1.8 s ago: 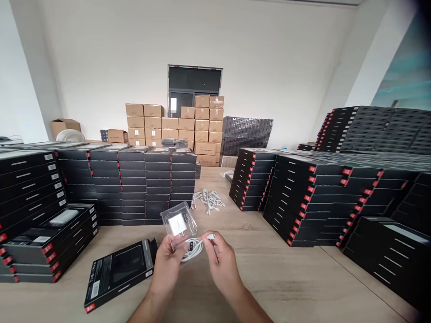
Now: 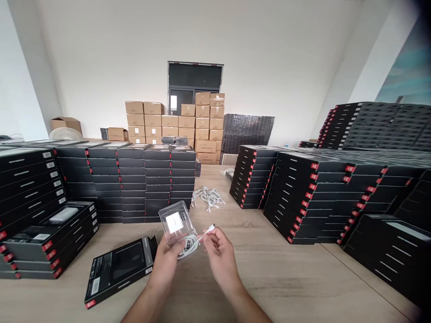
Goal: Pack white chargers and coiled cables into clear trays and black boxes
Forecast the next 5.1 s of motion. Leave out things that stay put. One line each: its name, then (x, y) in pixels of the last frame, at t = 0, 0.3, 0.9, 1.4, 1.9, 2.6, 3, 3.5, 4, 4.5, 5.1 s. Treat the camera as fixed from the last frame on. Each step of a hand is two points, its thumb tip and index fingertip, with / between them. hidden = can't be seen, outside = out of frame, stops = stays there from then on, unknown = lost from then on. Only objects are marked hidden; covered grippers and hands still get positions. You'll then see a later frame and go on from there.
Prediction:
clear tray with white charger: (178, 229) (186, 232) (190, 240) (192, 249) (188, 247) (180, 242) (182, 242) (178, 241) (182, 237) (180, 243) (178, 244)
coiled white cable: (188, 245) (194, 250) (197, 258) (197, 268) (193, 264) (186, 263) (188, 259) (181, 261) (185, 254) (182, 263) (182, 263)
left hand: (186, 239)/(183, 231) (189, 246)/(188, 226) (193, 247)/(191, 228) (198, 258)/(199, 232) (190, 261)/(192, 229) (185, 255)/(185, 227) (187, 253)/(186, 227) (176, 252)/(183, 227) (190, 256)/(185, 230) (186, 249)/(187, 233) (186, 240)/(182, 228)
right hand: (202, 232)/(204, 236) (206, 230)/(206, 232) (209, 232)/(205, 223) (206, 239)/(199, 232) (204, 242)/(192, 232) (198, 240)/(187, 223) (198, 239)/(187, 224) (189, 247)/(186, 231) (190, 252)/(190, 247) (189, 255)/(192, 256) (193, 244)/(185, 239)

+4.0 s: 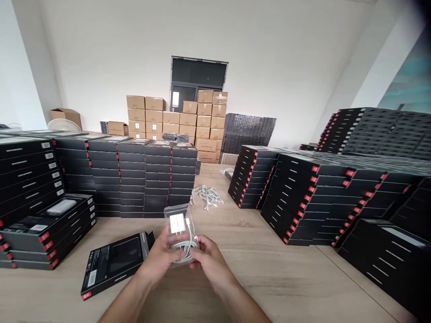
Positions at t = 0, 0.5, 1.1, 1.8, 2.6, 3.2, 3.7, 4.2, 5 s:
clear tray with white charger: (181, 234) (179, 239) (176, 240) (175, 241) (179, 243) (179, 253) (178, 253) (198, 254) (191, 226)
coiled white cable: (183, 251) (180, 260) (180, 259) (178, 258) (182, 263) (179, 274) (178, 274) (195, 269) (179, 233)
black windowed box: (116, 263) (116, 263) (116, 263) (116, 263) (116, 263) (116, 263) (116, 263) (116, 263) (143, 249)
left hand: (187, 253)/(184, 227) (184, 246)/(185, 230) (184, 237)/(180, 225) (184, 236)/(179, 222) (186, 241)/(185, 228) (185, 237)/(167, 215) (185, 237)/(170, 216) (167, 244)/(159, 213) (170, 251)/(170, 214)
right hand: (188, 249)/(188, 244) (187, 252)/(190, 253) (192, 241)/(184, 236) (188, 241)/(183, 239) (191, 245)/(189, 231) (192, 241)/(194, 235) (191, 242)/(194, 236) (207, 231)/(208, 220) (205, 228)/(215, 216)

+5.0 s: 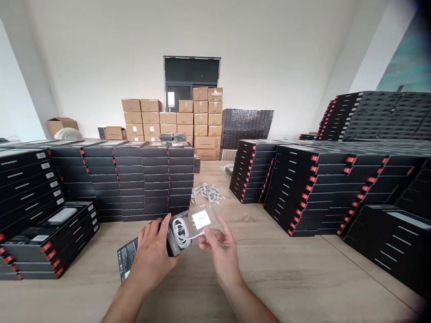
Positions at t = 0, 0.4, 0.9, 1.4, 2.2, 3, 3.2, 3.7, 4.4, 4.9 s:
clear tray with white charger: (193, 225) (190, 230) (202, 231) (192, 250) (191, 254) hidden hidden hidden hidden hidden
coiled white cable: (181, 232) (180, 242) hidden hidden hidden hidden hidden hidden hidden hidden
black windowed box: (145, 251) (159, 248) (197, 253) (190, 247) (190, 253) (106, 216) (64, 211) (62, 211) hidden hidden
black windowed box: (410, 223) (410, 223) (410, 223) (410, 223) (410, 223) (410, 223) (410, 223) (410, 223) (410, 223) outside
left hand: (174, 251)/(172, 215) (180, 257)/(179, 215) (204, 258)/(179, 213) (180, 237)/(182, 230) (175, 238)/(184, 237) (109, 234)/(108, 204) (67, 220)/(75, 198) (30, 242)/(76, 225) (196, 258)/(199, 262) (208, 260)/(210, 263)
right hand: (207, 225)/(217, 213) (211, 228)/(204, 218) (221, 219)/(215, 218) (208, 234)/(205, 232) (208, 238)/(202, 238) (204, 235)/(195, 231) (205, 235)/(194, 231) (206, 236)/(195, 233) (231, 245)/(220, 234) outside

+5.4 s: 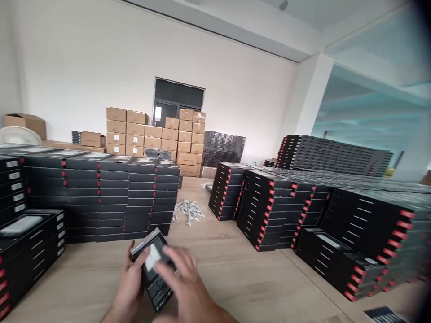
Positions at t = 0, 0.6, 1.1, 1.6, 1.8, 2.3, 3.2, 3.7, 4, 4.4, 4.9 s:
black windowed box: (156, 269) (149, 248) (149, 273) (152, 272) (147, 267) (117, 277) (92, 289) stops
clear tray with white charger: (152, 260) hidden hidden hidden hidden (175, 255) (185, 305) stops
coiled white cable: hidden hidden hidden hidden hidden hidden (193, 216) (164, 276) (170, 267) (176, 259) (177, 255)
left hand: (152, 246)/(140, 238) (159, 255)/(145, 225) (160, 288)/(177, 250) (162, 281)/(176, 246) (157, 274)/(170, 241) (136, 277)/(144, 240) (172, 296)/(182, 266) (164, 250)/(167, 253) (176, 262)/(173, 267) (177, 261)/(179, 265) (177, 260)/(179, 262)
right hand: (157, 301)/(158, 264) (165, 273)/(161, 248) (172, 280)/(166, 257) (183, 269)/(178, 246) (180, 262)/(171, 254) (192, 244)/(192, 250) (190, 219)/(192, 217) (186, 250)/(182, 253) (186, 247)/(181, 240) (191, 243)/(184, 243) (195, 239)/(189, 236)

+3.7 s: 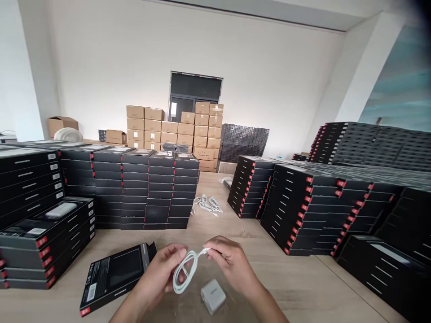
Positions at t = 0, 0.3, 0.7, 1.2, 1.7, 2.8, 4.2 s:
coiled white cable: (185, 271) (191, 262) (197, 255) (198, 251) (202, 261) (201, 255) (197, 257)
left hand: (184, 245)/(187, 248) (197, 259)/(194, 262) (198, 258)/(201, 262) (199, 257)/(200, 259) (197, 254)/(196, 263) (195, 253)/(197, 267) (196, 255)/(195, 267)
right hand: (208, 247)/(203, 250) (207, 244)/(201, 236) (212, 241)/(205, 240) (217, 237)/(210, 233) (215, 237)/(213, 249) (217, 237)/(219, 237) (215, 237)/(210, 234)

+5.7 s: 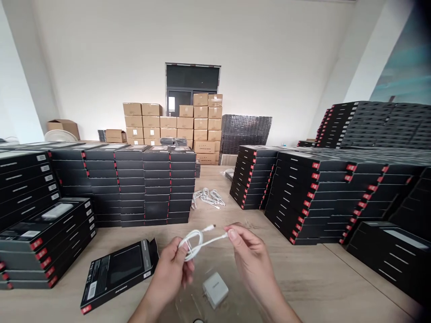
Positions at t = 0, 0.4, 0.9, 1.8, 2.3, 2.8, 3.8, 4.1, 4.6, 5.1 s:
coiled white cable: (191, 245) (196, 255) (193, 254) (188, 258) (187, 253) (197, 251) (196, 250) (192, 245) (205, 253) (232, 253)
left hand: (190, 239)/(188, 252) (195, 248)/(192, 259) (198, 246)/(198, 257) (191, 252)/(192, 262) (187, 249)/(191, 259) (197, 254)/(201, 259) (195, 247)/(194, 259) (194, 244)/(193, 253) (203, 252)/(208, 256) (191, 289)/(196, 286)
right hand: (229, 233)/(223, 233) (223, 240)/(219, 250) (200, 254)/(202, 260) (198, 258)/(197, 266) (191, 251)/(191, 256) (201, 247)/(199, 247) (204, 243)/(202, 232) (207, 237)/(204, 234) (209, 241)/(204, 231) (234, 221)/(234, 236)

